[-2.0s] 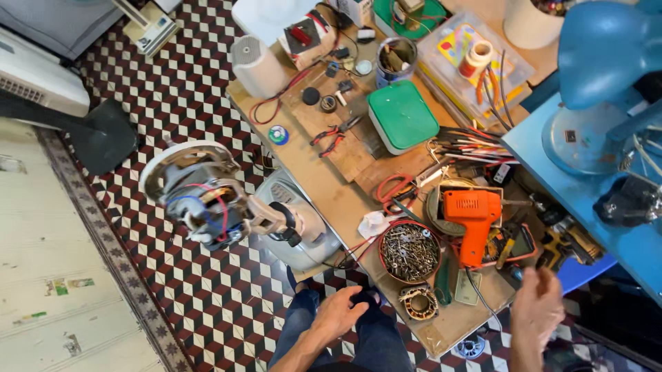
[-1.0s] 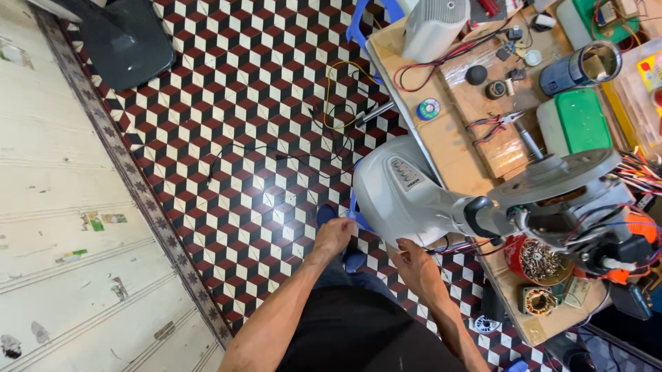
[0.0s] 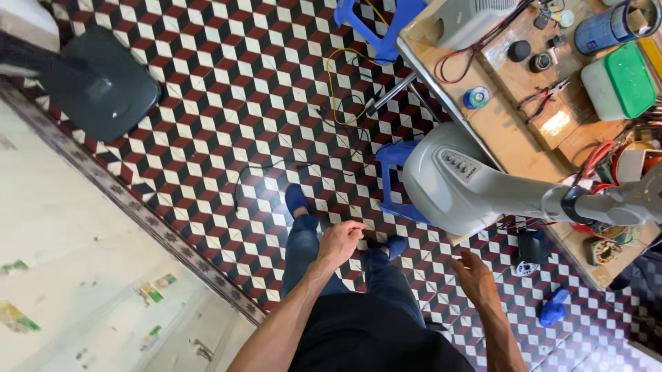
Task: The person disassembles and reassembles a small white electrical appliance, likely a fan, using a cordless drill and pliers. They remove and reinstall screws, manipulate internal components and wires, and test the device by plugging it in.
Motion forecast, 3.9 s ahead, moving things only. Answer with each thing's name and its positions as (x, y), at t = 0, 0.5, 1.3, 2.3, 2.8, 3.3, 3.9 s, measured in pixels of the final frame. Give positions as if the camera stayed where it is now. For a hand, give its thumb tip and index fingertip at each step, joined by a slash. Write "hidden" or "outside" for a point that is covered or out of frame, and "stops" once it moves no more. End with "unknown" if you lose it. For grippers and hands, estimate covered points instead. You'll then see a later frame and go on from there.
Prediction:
left hand: (358, 229)/(362, 227) (366, 191)/(368, 203) (563, 250)/(550, 254) outside outside outside outside
right hand: (451, 259)/(460, 251) (431, 242)/(445, 234) (551, 294)/(554, 280) outside outside outside outside

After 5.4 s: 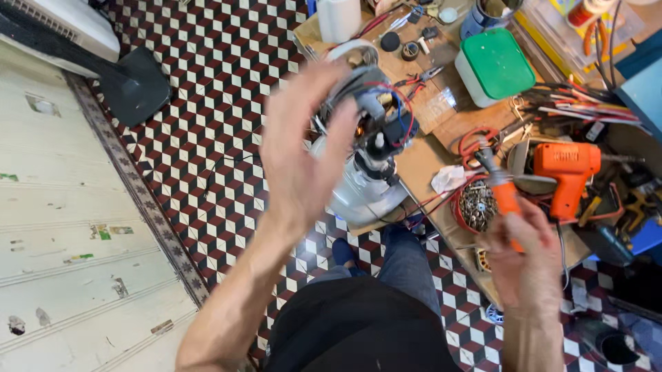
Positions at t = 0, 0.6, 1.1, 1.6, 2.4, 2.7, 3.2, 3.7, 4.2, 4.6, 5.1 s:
white fan with exposed motor: (370, 160) (352, 121) (337, 90) (327, 94) (330, 96) (330, 96) (339, 121) (348, 145) (346, 146) (346, 150) (341, 150)
orange-handled screwdriver: (505, 196) (382, 189) (385, 172) (370, 161) (369, 159) (374, 158) (349, 174) (346, 173) (342, 168) (346, 170) (344, 175)
right hand: (514, 219)/(516, 201) (375, 205)/(389, 185) (382, 189)/(391, 172) (367, 172)/(376, 157) (361, 184)/(369, 164) (367, 172)/(371, 154) (347, 189)/(353, 159) (342, 182)/(356, 159) (339, 178)/(353, 157) (340, 180)/(355, 164) (336, 182)/(346, 173)

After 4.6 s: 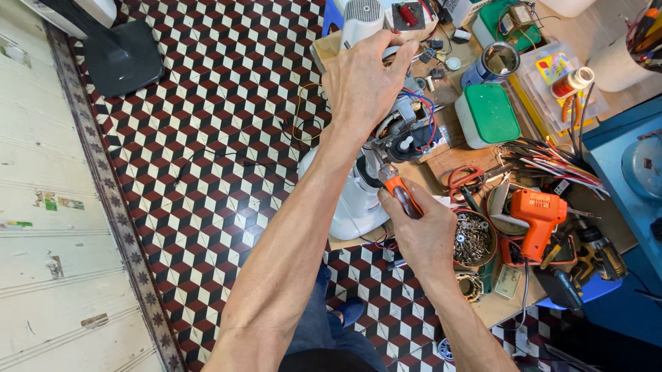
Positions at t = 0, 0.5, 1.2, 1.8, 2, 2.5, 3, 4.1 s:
white fan with exposed motor: (370, 167) (371, 167) (369, 158) (352, 152) (346, 153) (333, 151) (347, 145) (401, 111)
orange-handled screwdriver: (395, 186) (398, 191) (390, 192) (405, 217) (400, 218) (392, 220) (423, 215) (520, 93)
left hand: (414, 45)/(401, 42) (411, 45)/(395, 49) (411, 50)/(399, 51) (332, 51)/(352, 48) (337, 53)/(356, 53) (327, 48)/(347, 57) (316, 34)/(349, 70) (359, 54)/(367, 66)
right hand: (384, 195)/(395, 182) (381, 196)/(385, 189) (379, 207)/(391, 189) (404, 234)/(403, 227) (403, 230)/(401, 224) (396, 231)/(394, 228) (429, 202)/(424, 206) (478, 125)/(493, 112)

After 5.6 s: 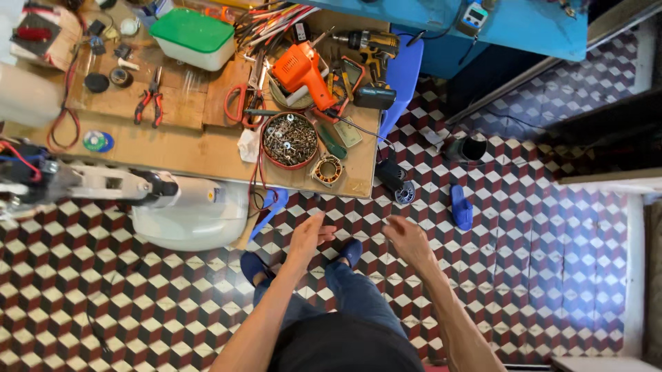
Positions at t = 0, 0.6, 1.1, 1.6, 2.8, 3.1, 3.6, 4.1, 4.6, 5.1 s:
black power cord with plug: (106, 349) (106, 349) (106, 349) (106, 349) (106, 349) (80, 337) (88, 344) outside (436, 234) (533, 102)
left hand: (317, 218)/(323, 218) (278, 300)/(297, 297) (223, 336)/(228, 326) outside/(143, 356) (73, 317)/(96, 303) (57, 326)/(77, 316) outside outside (211, 328)/(206, 327) (326, 256)/(317, 258)
right hand: (386, 228)/(388, 220) (314, 250)/(309, 238) (256, 298)/(257, 272) (176, 316)/(180, 291) (137, 250)/(135, 239) (97, 311)/(101, 312) (61, 353)/(51, 354) outside (327, 356)/(316, 355) (538, 190)/(545, 171)

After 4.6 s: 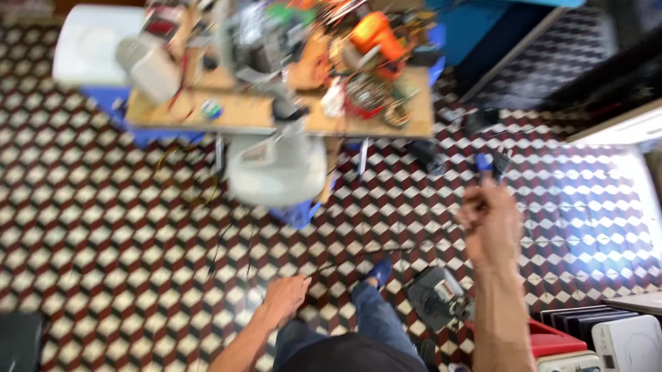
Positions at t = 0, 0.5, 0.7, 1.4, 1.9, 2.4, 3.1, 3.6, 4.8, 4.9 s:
black power cord with plug: (499, 165) (582, 12) outside (457, 13) outside outside outside outside hidden hidden
left hand: (309, 281)/(301, 286) (414, 184)/(403, 192) (430, 144)/(423, 147) outside/(472, 4) outside outside outside outside (263, 172)/(243, 160) (259, 169)/(238, 155)
right hand: (490, 181)/(478, 187) (627, 3)/outside outside outside outside outside outside outside (285, 104)/(284, 66) (279, 110)/(279, 72)

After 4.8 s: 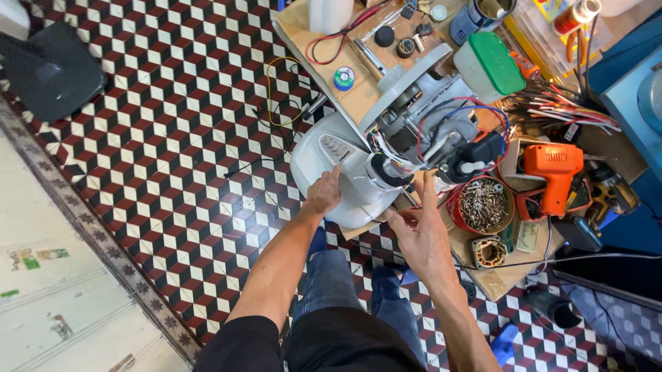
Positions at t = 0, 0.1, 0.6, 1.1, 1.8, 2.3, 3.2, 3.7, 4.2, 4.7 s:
left hand: (338, 192)/(335, 164) (338, 186)/(336, 156) (347, 182)/(342, 157) (341, 180)/(344, 149) (328, 181)/(338, 160) (332, 191)/(340, 153) (331, 188)/(343, 155) (331, 189)/(343, 155) (323, 214)/(332, 206) (372, 143)/(380, 40)
right hand: (390, 213)/(435, 172) (378, 212)/(424, 173) (365, 213)/(401, 187) (376, 208)/(425, 182) (371, 206)/(392, 199) (369, 214)/(381, 211) (373, 215)/(392, 200) (372, 214)/(394, 203) (381, 217)/(416, 192) (516, 226)/(525, 208)

